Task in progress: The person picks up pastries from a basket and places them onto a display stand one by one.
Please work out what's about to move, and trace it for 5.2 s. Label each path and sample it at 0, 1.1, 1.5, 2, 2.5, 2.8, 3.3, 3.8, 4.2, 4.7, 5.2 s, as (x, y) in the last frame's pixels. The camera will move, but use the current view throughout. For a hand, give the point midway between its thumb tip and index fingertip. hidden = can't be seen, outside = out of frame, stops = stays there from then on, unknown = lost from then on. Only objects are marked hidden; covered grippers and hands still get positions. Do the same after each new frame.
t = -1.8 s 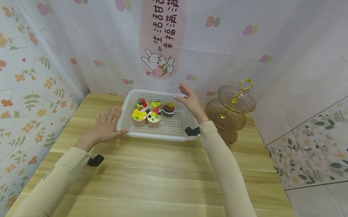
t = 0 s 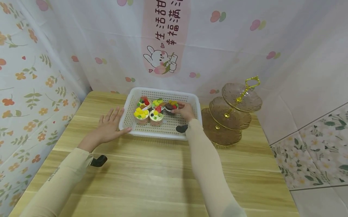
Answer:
chocolate cupcake with fruit topping: (172, 108) (175, 105) (177, 91) (182, 84) (210, 79) (237, 82) (251, 93) (249, 98) (247, 99) stops
right hand: (175, 106) (179, 103) (181, 89) (188, 82) (215, 78) (243, 82) (257, 94) (254, 99) stops

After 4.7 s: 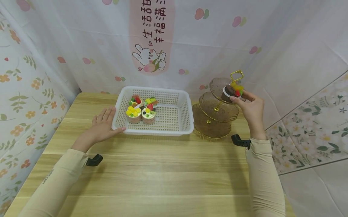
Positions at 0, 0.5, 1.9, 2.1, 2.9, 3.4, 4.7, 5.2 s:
right hand: (238, 93) (239, 94) (218, 80) (197, 70) (164, 92) (157, 101) (155, 103) (154, 103)

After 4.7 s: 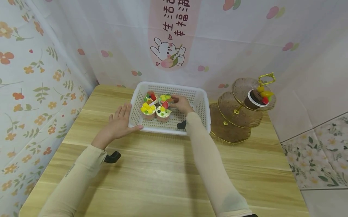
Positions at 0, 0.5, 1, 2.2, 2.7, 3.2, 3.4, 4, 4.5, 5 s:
cupcake with green and yellow fruit and wafer: (166, 99) (165, 99) (166, 99) (166, 99) (171, 93) (180, 92) (187, 94) (224, 112) (238, 117) (238, 114)
right hand: (171, 100) (170, 100) (170, 100) (170, 99) (174, 92) (183, 90) (191, 94) (226, 114) (240, 120) (240, 116)

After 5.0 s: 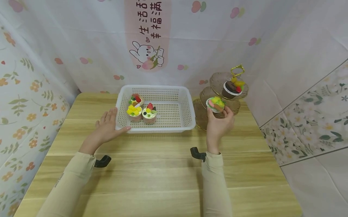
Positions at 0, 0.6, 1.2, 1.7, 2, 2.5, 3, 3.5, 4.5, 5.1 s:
right hand: (218, 107) (217, 104) (216, 104) (216, 104) (214, 105) (215, 106) (212, 109) (167, 92) (142, 97) (140, 100)

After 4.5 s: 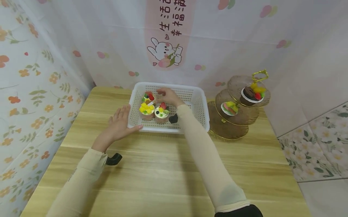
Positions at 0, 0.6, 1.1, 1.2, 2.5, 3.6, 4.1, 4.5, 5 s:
cream cupcake with strawberry and green leaves: (149, 98) (149, 97) (149, 97) (149, 97) (148, 97) (149, 97) (150, 96) (153, 94) (160, 90)
right hand: (156, 96) (153, 98) (154, 98) (154, 98) (151, 99) (154, 99) (154, 97) (155, 94) (162, 91)

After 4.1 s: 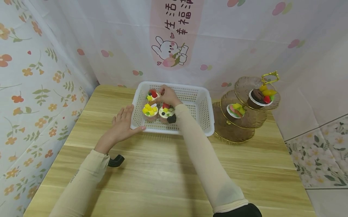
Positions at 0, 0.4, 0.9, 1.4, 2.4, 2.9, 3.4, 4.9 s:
cream cupcake with strawberry and green leaves: (153, 96) (157, 94) (163, 90) (173, 87) (208, 103) (232, 119) (255, 125) (258, 117)
right hand: (158, 97) (159, 94) (166, 91) (177, 89) (212, 103) (239, 121) (262, 129) (262, 120)

